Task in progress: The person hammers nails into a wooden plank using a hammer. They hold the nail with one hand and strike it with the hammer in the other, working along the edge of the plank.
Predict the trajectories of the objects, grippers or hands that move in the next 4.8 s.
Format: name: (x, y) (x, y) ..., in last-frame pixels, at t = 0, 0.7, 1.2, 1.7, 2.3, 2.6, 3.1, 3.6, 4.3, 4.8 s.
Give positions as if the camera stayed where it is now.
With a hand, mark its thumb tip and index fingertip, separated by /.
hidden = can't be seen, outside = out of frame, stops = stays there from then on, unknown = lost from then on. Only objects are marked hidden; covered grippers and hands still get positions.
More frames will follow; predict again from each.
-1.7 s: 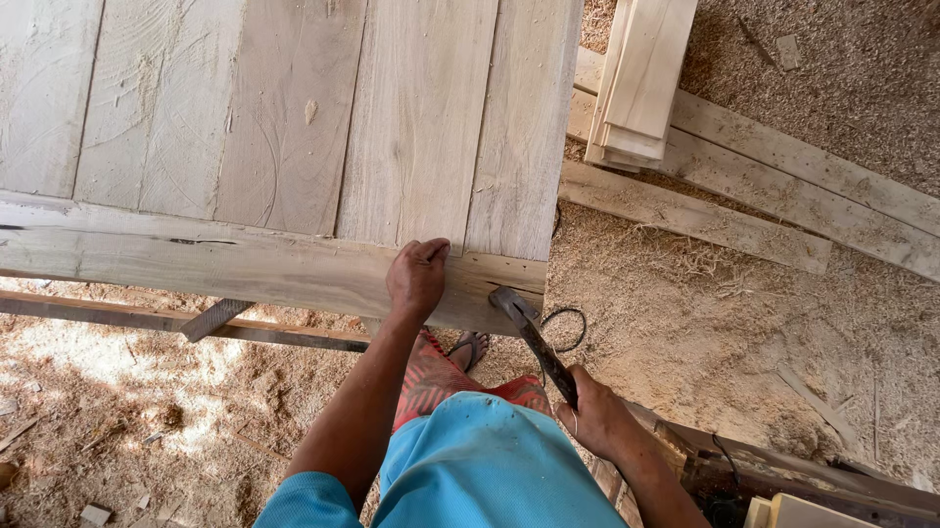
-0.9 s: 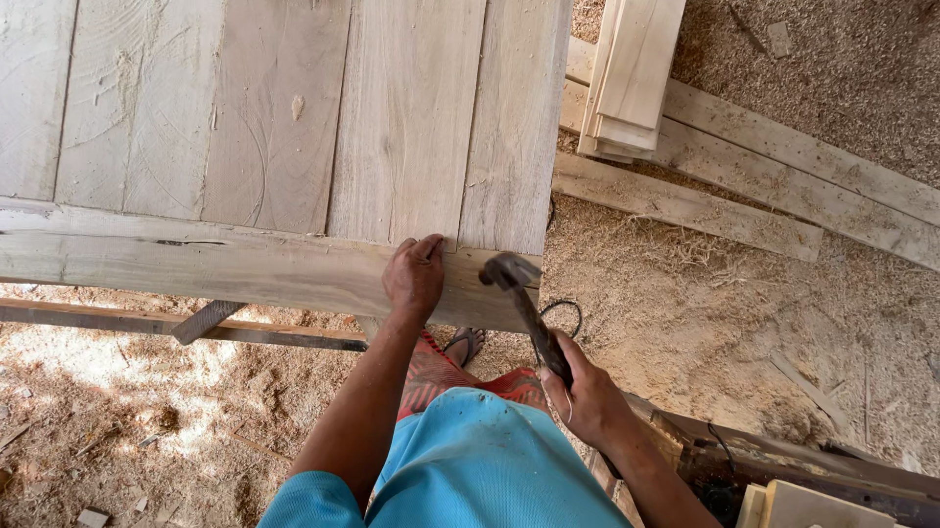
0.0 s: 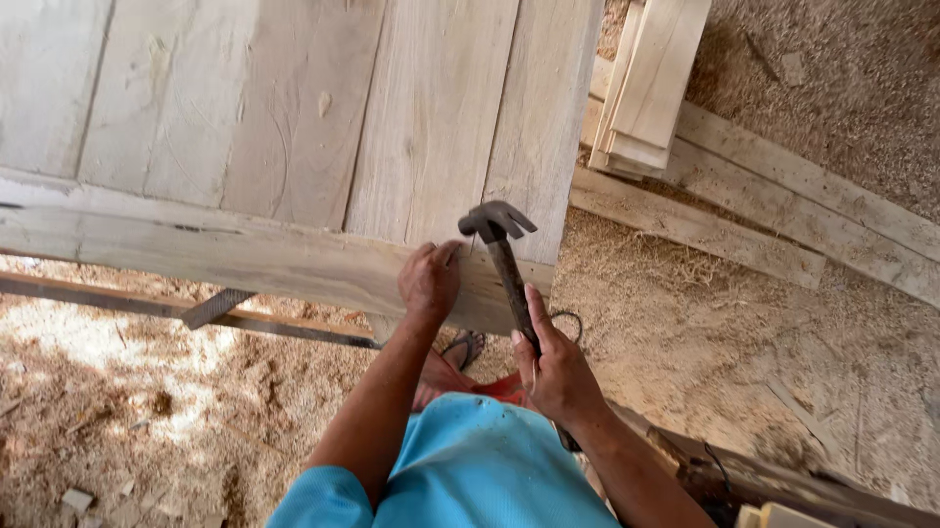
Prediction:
claw hammer with dark handle: (513, 286) (543, 298) (527, 327) (506, 330) (494, 333) (449, 336) (447, 336) (446, 336) (509, 322) (495, 277)
left hand: (454, 252)/(456, 244) (466, 216)/(462, 185) (429, 177)/(438, 182) (417, 172)/(421, 179) (408, 157)/(418, 170) (408, 154)/(405, 177) (417, 142)/(415, 164) (431, 136)/(429, 157) (417, 192)/(425, 199) (467, 212)/(480, 192)
right hand: (513, 326)/(531, 271) (540, 364)/(570, 314) (514, 384)/(548, 349) (491, 378)/(528, 345) (470, 369)/(513, 342) (512, 339)/(555, 315) (509, 339)/(551, 313) (497, 346)/(537, 319) (484, 365)/(526, 339) (471, 327)/(512, 290)

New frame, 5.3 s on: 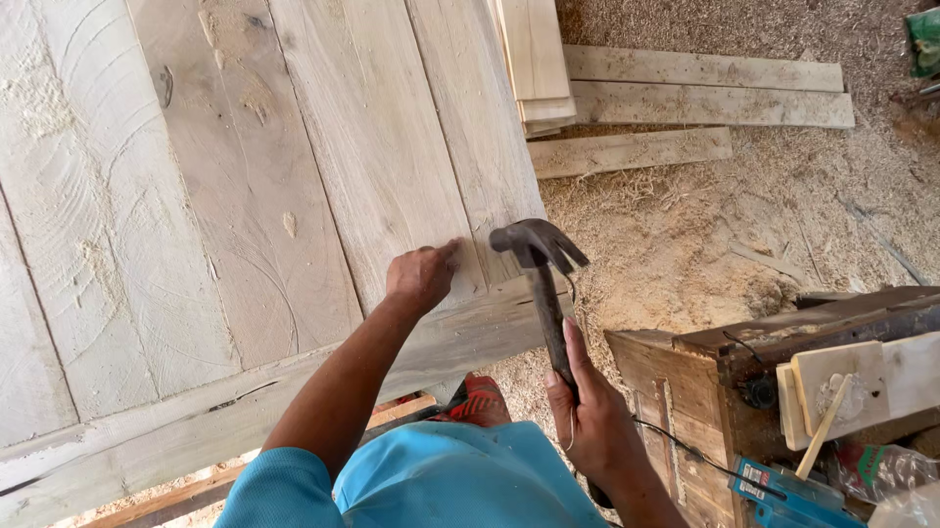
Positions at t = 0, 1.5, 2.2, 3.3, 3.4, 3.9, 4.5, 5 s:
claw hammer with dark handle: (549, 311) (518, 342) (515, 346) (446, 352) (443, 347) (435, 349) stops
left hand: (450, 266)/(454, 243) (366, 276)/(368, 270) (366, 314)/(370, 307) (384, 316)/(383, 310) stops
right hand: (545, 378)/(568, 320) (518, 398)/(534, 349) (521, 399)/(536, 349) (463, 404)/(468, 344) (464, 405)/(468, 346) (454, 403)/(458, 344) stops

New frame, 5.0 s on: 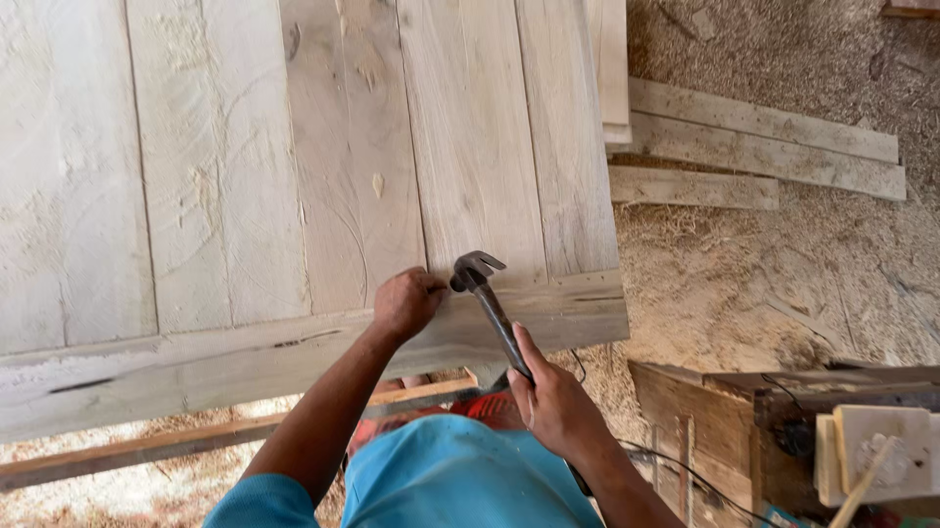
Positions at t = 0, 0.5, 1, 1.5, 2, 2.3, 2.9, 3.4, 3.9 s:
claw hammer with dark handle: (498, 318) (498, 323) (525, 315) (497, 329) (486, 330) (478, 331) (490, 334) (525, 333) (488, 312)
left hand: (441, 289)/(440, 286) (414, 248)/(418, 245) (393, 250)/(400, 248) (388, 257)/(396, 248) (378, 269)/(385, 257) (365, 263)/(378, 257) (372, 283)/(376, 281) (371, 288)/(383, 290) (385, 304)/(379, 302)
right hand: (509, 372)/(522, 318) (508, 374)/(524, 321) (519, 385)/(542, 331) (510, 385)/(522, 334) (500, 378)/(509, 330) (492, 381)/(499, 331) (503, 387)/(511, 339) (550, 387)/(551, 336) (518, 359)/(511, 310)

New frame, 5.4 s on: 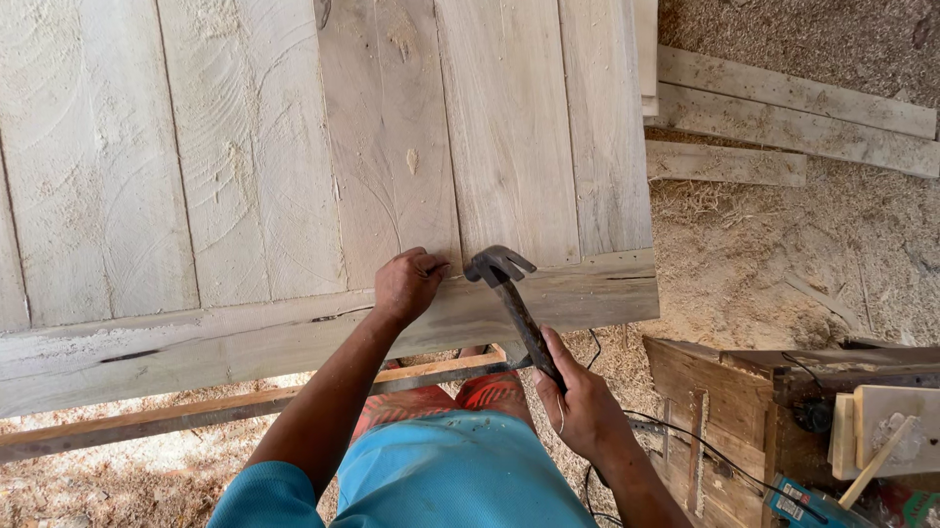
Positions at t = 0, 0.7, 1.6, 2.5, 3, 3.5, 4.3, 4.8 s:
claw hammer with dark handle: (523, 318) (499, 305) (536, 299) (494, 315) (502, 320) (500, 315) (420, 319) (431, 299)
left hand: (447, 269)/(444, 266) (442, 271)/(447, 266) (419, 267)/(408, 268) (409, 281)/(409, 274) (391, 262)/(394, 265) (366, 271)/(369, 267) (373, 283)/(376, 278) (363, 279)/(370, 269)
right hand: (536, 375)/(547, 326) (513, 361)/(525, 311) (532, 372)/(556, 323) (504, 369)/(522, 325) (504, 369)/(516, 335) (507, 364)/(521, 338) (431, 367)/(440, 343) (445, 366)/(453, 339)

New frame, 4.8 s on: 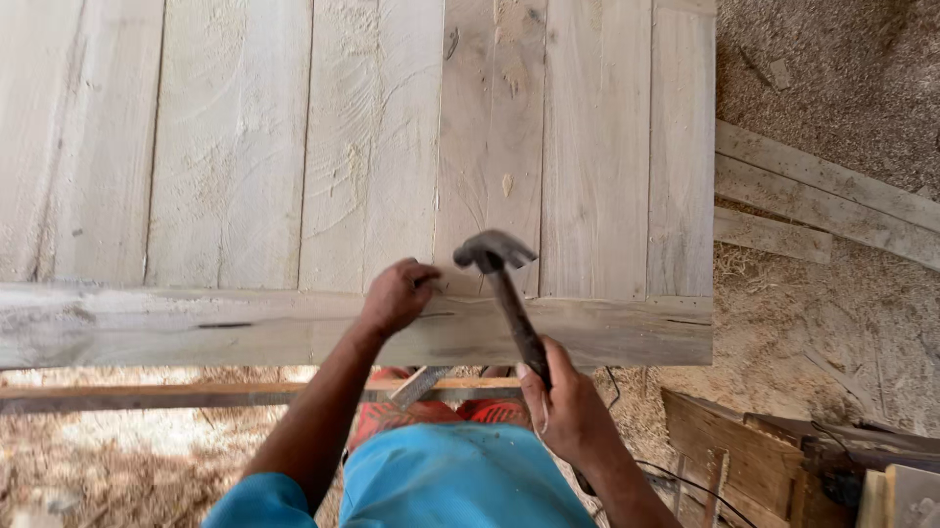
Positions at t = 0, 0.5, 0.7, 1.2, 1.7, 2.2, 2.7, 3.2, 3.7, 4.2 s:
claw hammer with dark handle: (513, 307) (530, 306) (492, 323) (496, 323) (524, 316) (496, 342) (495, 331) (466, 326) (463, 327) (497, 302)
left hand: (433, 283)/(439, 275) (423, 290)/(428, 290) (423, 285)/(425, 286) (429, 293)/(426, 290) (376, 293)/(385, 286) (388, 275)/(388, 273) (416, 292)/(416, 289) (417, 291)/(420, 284) (418, 292)/(419, 285) (365, 284)/(376, 285)
right hand: (523, 370)/(526, 347) (540, 378)/(549, 341) (501, 370)/(510, 352) (503, 371)/(513, 346) (515, 390)/(531, 361) (504, 389)/(519, 365) (504, 398)/(516, 388) (473, 379)/(485, 365) (474, 376)/(488, 366) (495, 384)/(509, 363)

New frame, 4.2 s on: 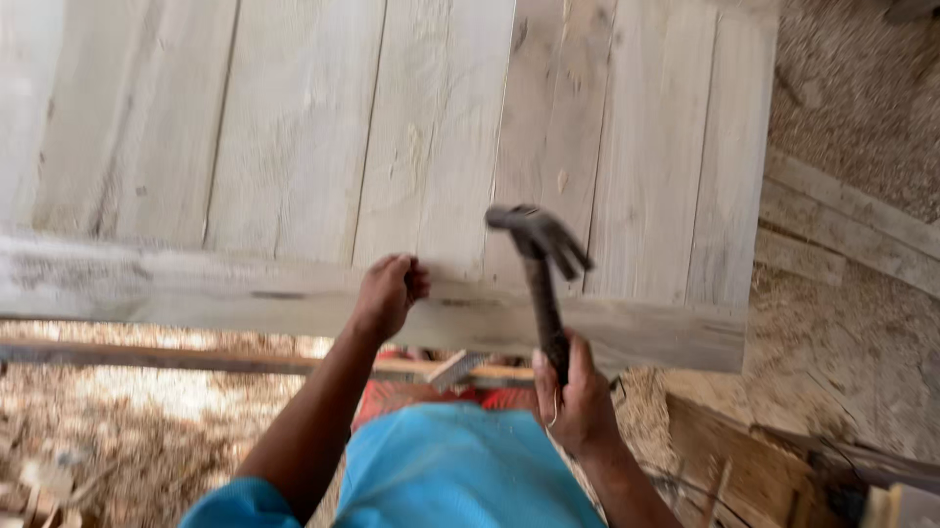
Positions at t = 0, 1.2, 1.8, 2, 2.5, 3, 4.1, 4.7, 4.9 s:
claw hammer with dark handle: (543, 295) (504, 335) (504, 337) (507, 328) (433, 319) (421, 312) (453, 306) (434, 319) (434, 327)
left hand: (406, 268)/(415, 269) (380, 314)/(381, 305) (356, 290)/(355, 290) (370, 276)/(376, 274) (387, 272)/(389, 270) (384, 276)/(389, 275) (327, 266)/(329, 253) (332, 272)/(330, 254) (337, 270)/(340, 264)
right hand: (537, 373)/(549, 354) (519, 385)/(533, 375) (497, 389)/(515, 383) (496, 392)/(514, 388) (437, 377)/(453, 373) (424, 363)/(445, 367) (437, 383)/(453, 371) (436, 372)/(454, 358) (435, 374)/(455, 366)

